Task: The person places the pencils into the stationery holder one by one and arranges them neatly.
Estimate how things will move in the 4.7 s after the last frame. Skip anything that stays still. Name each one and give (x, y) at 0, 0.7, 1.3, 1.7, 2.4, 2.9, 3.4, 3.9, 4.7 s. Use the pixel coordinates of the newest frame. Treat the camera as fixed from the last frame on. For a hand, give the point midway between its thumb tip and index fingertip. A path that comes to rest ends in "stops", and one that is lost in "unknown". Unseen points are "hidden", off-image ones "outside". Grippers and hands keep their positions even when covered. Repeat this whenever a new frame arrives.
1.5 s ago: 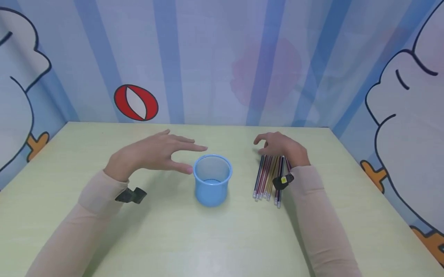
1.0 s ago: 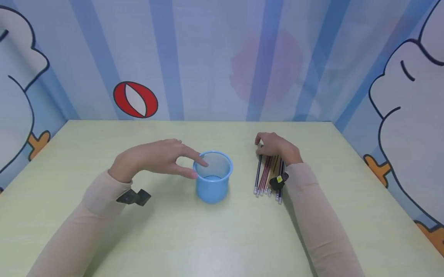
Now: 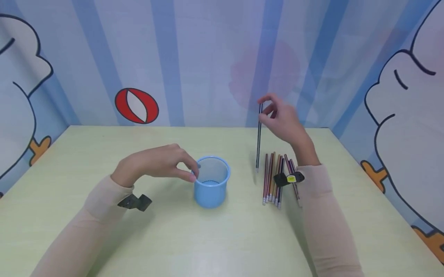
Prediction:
dark blue striped pencil: (259, 137) (237, 131) (208, 165) (209, 168) (211, 165) stops
red striped pencil: (265, 178) (265, 178) (265, 178) (265, 178) (265, 178) (265, 178) (255, 180) (258, 182) (249, 122)
right hand: (256, 112) (245, 101) (206, 137) (205, 137) (255, 133) (258, 153) (251, 157) (246, 153) (262, 92)

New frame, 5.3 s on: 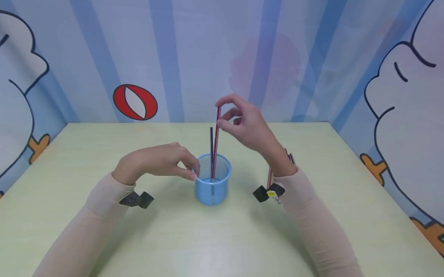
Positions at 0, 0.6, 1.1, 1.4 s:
red striped pencil: (216, 146) (199, 163) stops
right hand: (218, 116) (214, 123) (256, 116) (269, 129)

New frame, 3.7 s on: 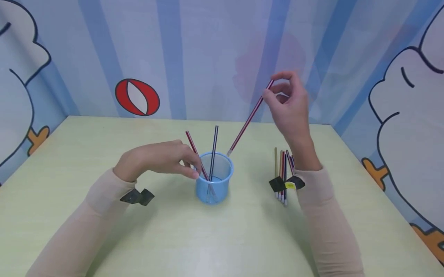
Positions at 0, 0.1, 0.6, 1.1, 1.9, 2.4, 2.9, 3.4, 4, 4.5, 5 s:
red striped pencil: (250, 118) (242, 123) (219, 157) stops
yellow pencil: (276, 172) (276, 172) (276, 172) (276, 172) (276, 172) (275, 174) (276, 169) (267, 146) (254, 118) (217, 154) (214, 159)
right hand: (263, 89) (252, 96) (216, 129) (233, 126) (269, 143) (271, 149) (268, 140) (268, 115) (268, 92) (216, 125) (213, 132)

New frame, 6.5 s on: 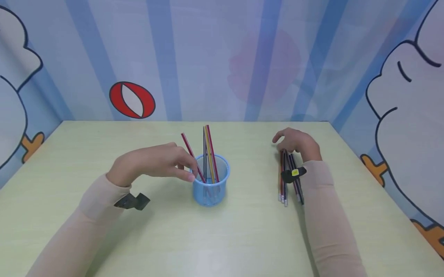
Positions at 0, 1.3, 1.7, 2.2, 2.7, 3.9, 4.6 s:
yellow pencil: (280, 175) (246, 158) (238, 129) (217, 160) (208, 160) stops
right hand: (271, 145) (240, 125) (258, 101) (215, 133) (209, 141) (272, 140) (262, 152)

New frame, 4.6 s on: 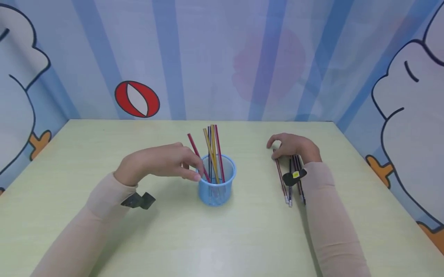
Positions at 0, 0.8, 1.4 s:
red striped pencil: (281, 176) (258, 163) (253, 135)
right hand: (265, 152) (245, 136) (265, 105)

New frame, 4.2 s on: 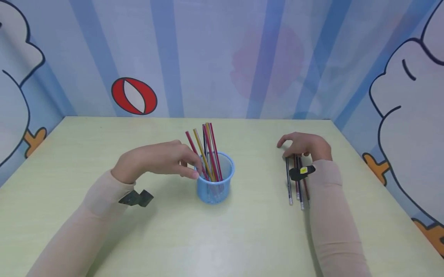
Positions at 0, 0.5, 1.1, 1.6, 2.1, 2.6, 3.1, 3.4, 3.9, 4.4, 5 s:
dark blue striped pencil: (289, 178) (272, 179) (258, 154) (245, 133) (217, 156) stops
red striped pencil: (296, 174) (296, 174) (296, 174) (296, 174) (296, 174) (296, 174) (296, 174) (296, 174) (277, 176) (260, 177) (251, 142)
right hand: (275, 151) (254, 151) (253, 120) (257, 102) (217, 133) (246, 120) (280, 134) (282, 143) (267, 150) (242, 146) (251, 113)

